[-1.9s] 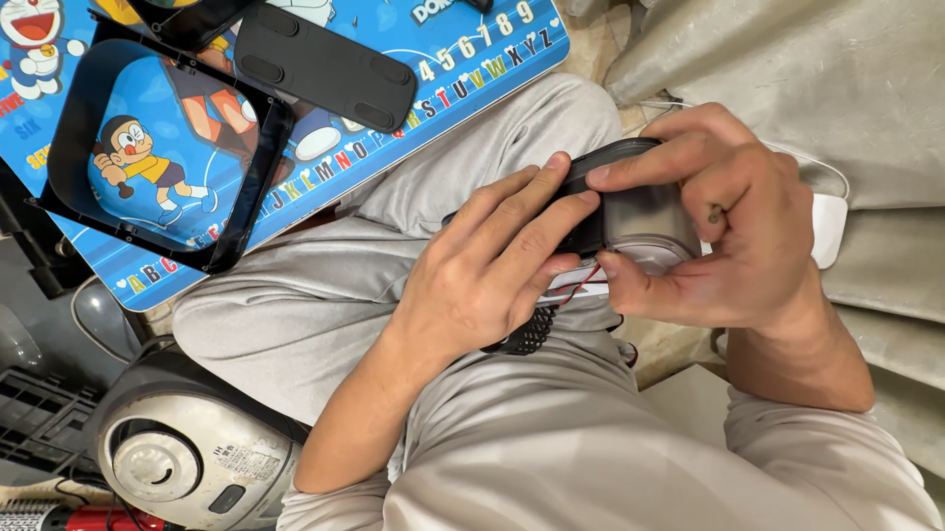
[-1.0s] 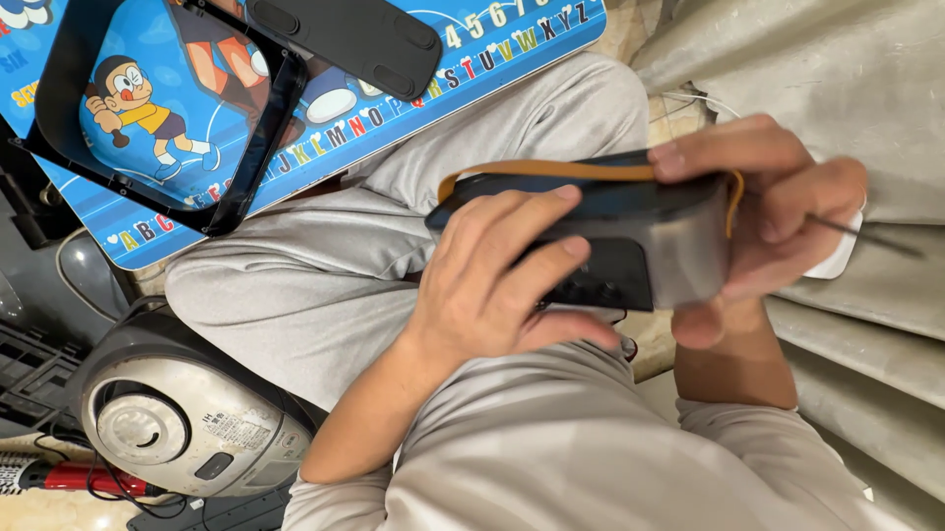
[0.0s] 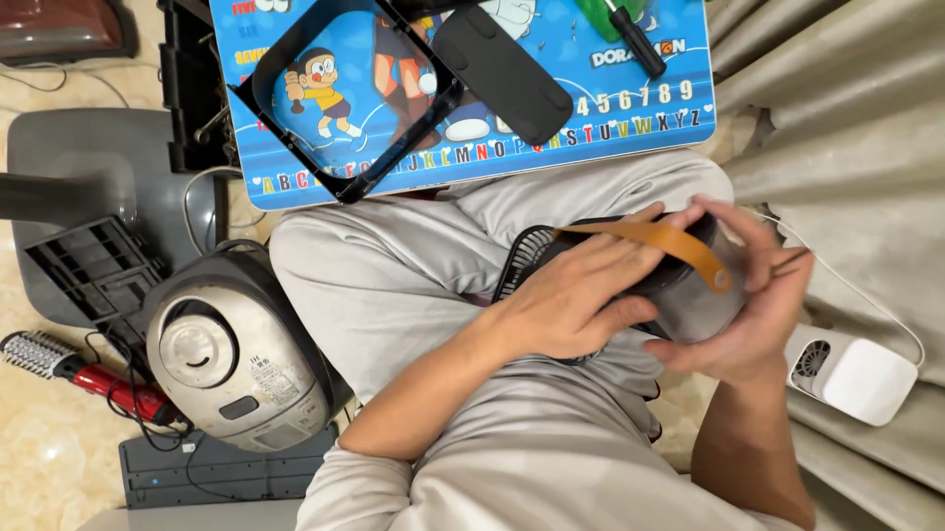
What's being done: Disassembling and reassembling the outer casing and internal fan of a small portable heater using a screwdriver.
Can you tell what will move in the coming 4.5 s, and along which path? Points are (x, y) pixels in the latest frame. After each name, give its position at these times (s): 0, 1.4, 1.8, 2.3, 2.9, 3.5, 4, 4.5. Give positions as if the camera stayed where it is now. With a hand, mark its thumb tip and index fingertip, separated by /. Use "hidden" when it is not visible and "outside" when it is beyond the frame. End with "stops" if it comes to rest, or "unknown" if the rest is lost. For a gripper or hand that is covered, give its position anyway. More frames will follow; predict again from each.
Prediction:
translucent heater body with orange strap: (672, 288) (677, 295) (679, 282) (677, 293) (634, 299) (666, 304) (684, 309) (657, 318)
glossy black heater lid: (642, 248) (672, 233) (661, 225) (653, 253) (597, 262) (312, 145) outside (245, 6)
screwdriver with red and yellow handle: (783, 265) (866, 296) (856, 272) (788, 286) (724, 311) (812, 328) (908, 346) (894, 333)
left hand: (653, 314)/(677, 238) (585, 295)/(548, 253) (595, 335)/(543, 308) (648, 335)/(698, 272) (596, 340)/(633, 282) (256, 235)/(266, 170) outside/(113, 14) (246, 25)/(202, 14)
right hand: (643, 339)/(764, 275) (690, 326)/(809, 289) (699, 300)/(802, 274) (643, 345)/(749, 287) (611, 358)/(702, 308) (743, 332)/(828, 309) (732, 344)/(853, 312) (749, 318)/(818, 329)

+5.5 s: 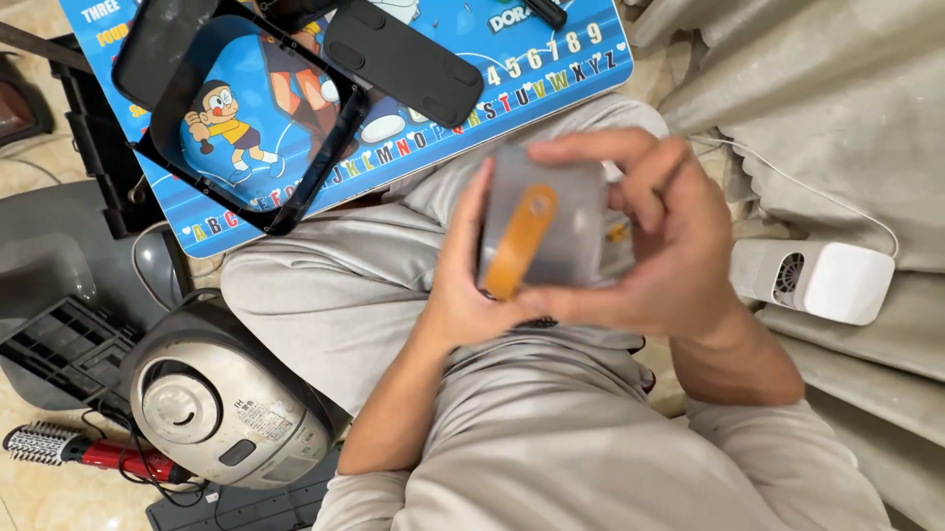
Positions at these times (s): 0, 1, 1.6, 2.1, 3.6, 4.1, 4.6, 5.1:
translucent heater body with orange strap: (543, 224) (488, 208) (495, 204) (530, 206) (548, 194) (567, 198) (570, 205) (603, 182)
screwdriver with red and yellow handle: hidden (619, 205) (607, 208) (616, 176) (696, 186) (716, 172) (714, 168) (597, 290)
left hand: (558, 321)/(491, 165) (446, 235)/(514, 161) (451, 222)/(500, 210) (490, 238)/(509, 192) (539, 250)/(532, 213) (570, 264)/(545, 217) (582, 260)/(541, 255) (552, 295)/(464, 197)
right hand: (535, 311)/(645, 218) (544, 298)/(612, 238) (540, 297)/(604, 241) (539, 265)/(601, 210) (588, 204)/(664, 203) (634, 257)/(699, 206) (629, 245)/(689, 198) (696, 204)/(678, 186)

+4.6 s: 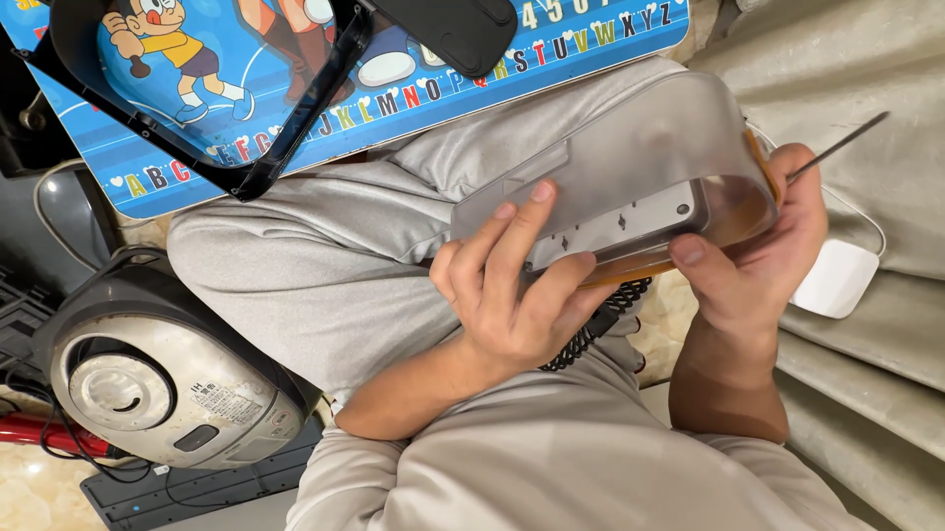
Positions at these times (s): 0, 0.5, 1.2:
translucent heater body with orange strap: (620, 189) (679, 169) (570, 167)
screwdriver with red and yellow handle: (812, 162) (651, 296) (626, 301)
left hand: (630, 258)/(583, 249) (596, 298)/(489, 169) (414, 255)/(466, 158)
right hand: (691, 245)/(762, 191) (804, 212)/(766, 181) (622, 280)/(674, 165)

